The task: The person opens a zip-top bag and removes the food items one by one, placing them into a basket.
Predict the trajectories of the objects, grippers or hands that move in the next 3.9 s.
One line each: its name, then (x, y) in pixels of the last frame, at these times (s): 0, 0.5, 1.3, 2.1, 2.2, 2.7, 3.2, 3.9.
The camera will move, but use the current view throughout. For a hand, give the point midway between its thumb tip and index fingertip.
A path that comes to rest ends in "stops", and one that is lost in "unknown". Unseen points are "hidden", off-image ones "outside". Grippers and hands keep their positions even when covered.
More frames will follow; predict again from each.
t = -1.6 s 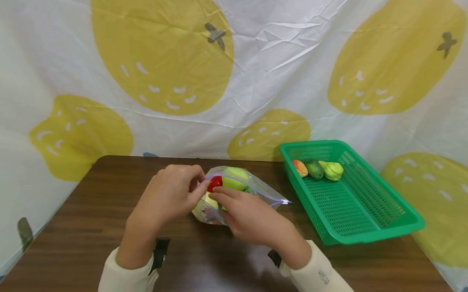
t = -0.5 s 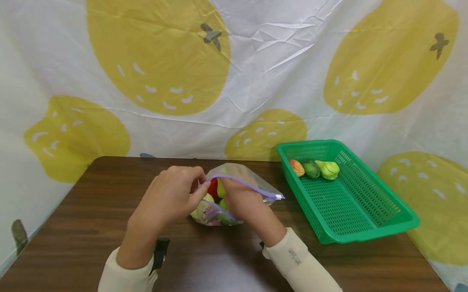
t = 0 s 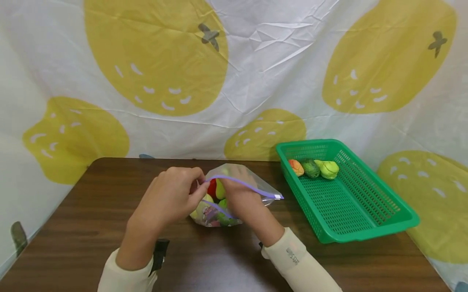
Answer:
light green pear: (225, 183) (223, 186) (220, 192) (225, 191) (226, 188) (230, 189) (247, 185) (305, 124)
right hand: (222, 181) (219, 183) (214, 186) (225, 184) (226, 183) (229, 183) (244, 181) (298, 123)

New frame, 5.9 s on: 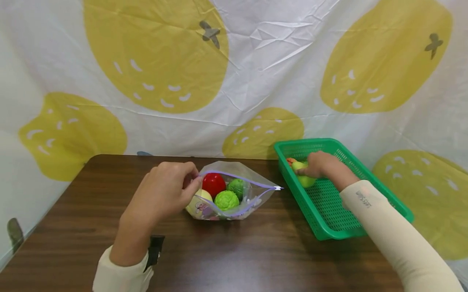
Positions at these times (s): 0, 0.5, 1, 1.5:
right hand: (296, 172) (293, 172) (292, 172) (288, 150)

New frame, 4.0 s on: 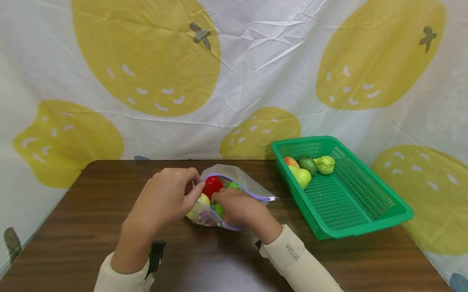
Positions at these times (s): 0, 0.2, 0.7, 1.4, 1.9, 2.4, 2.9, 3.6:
bumpy bright green custard apple: (221, 208) (220, 207) (220, 203) (223, 203) (230, 202) (254, 189) (285, 151) (314, 145)
right hand: (212, 211) (213, 209) (213, 201) (217, 200) (225, 200) (245, 189) (275, 153) (304, 145)

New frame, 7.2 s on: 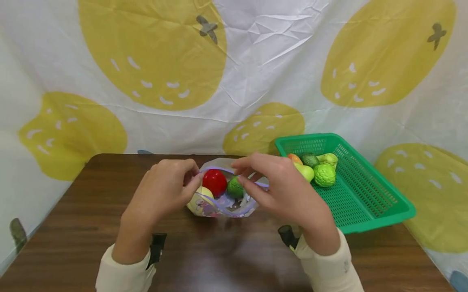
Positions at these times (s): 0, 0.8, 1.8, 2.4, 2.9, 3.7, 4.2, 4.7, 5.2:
pale yellow oval melon: (201, 200) (201, 200) (199, 206) (204, 197) (210, 188) (215, 192) (223, 197) (242, 191) (274, 169)

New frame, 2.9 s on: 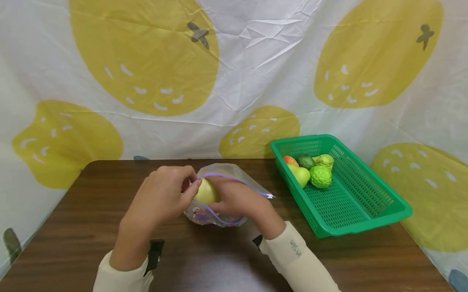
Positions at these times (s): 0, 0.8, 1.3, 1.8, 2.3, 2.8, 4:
pale yellow oval melon: (205, 192) (210, 196) (217, 201) (236, 195) (266, 172) (287, 151) (319, 185)
right hand: (203, 190) (207, 193) (214, 198) (228, 190) (259, 171) (277, 153) (305, 183)

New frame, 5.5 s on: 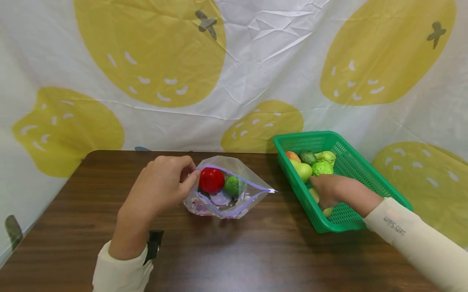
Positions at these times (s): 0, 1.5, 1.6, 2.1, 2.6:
pale yellow oval melon: (320, 202) (331, 194) stops
right hand: (305, 193) (254, 193) (244, 194) (212, 191) (213, 182)

